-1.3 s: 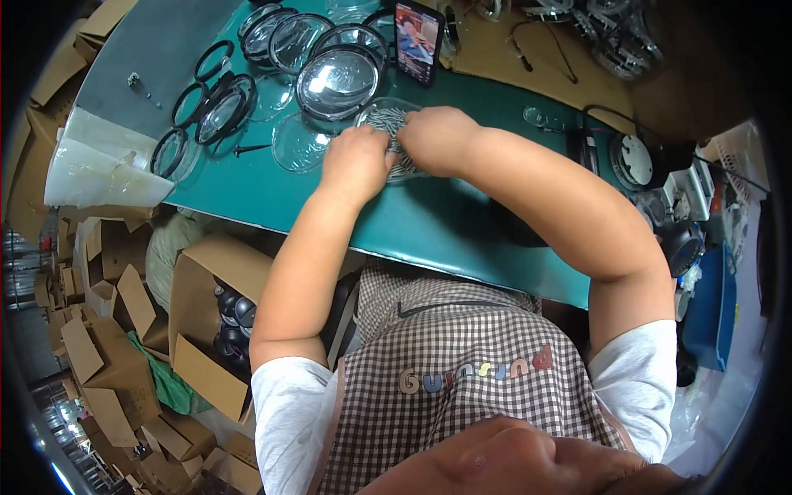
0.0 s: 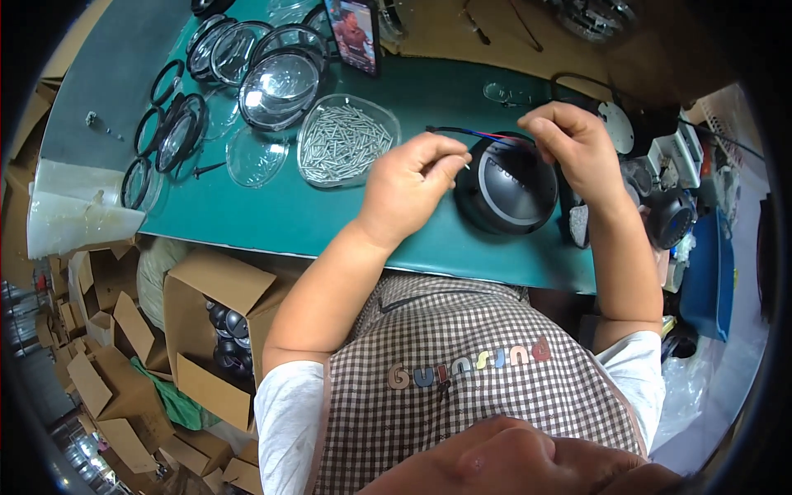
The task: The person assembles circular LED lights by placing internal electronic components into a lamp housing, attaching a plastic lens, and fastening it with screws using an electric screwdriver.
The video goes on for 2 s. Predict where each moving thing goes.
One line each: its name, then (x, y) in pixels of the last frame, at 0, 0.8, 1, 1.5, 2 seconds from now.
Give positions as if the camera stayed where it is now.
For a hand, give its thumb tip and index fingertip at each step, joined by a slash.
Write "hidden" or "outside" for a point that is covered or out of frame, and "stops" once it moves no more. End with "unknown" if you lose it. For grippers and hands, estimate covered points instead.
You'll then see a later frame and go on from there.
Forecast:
small silver screw: hidden (559, 210) (561, 219) (553, 230) hidden
small silver screw: (467, 166) (465, 189) (465, 194) hidden hidden
left hand: (460, 160)/(461, 152) (461, 204)/(469, 191) (463, 207)/(465, 189) (465, 199)/(475, 189) (462, 200)/(470, 182)
right hand: (529, 125)/(521, 125) (568, 207)/(564, 198) (570, 215)/(565, 207) (562, 225)/(558, 217) (542, 236)/(543, 225)

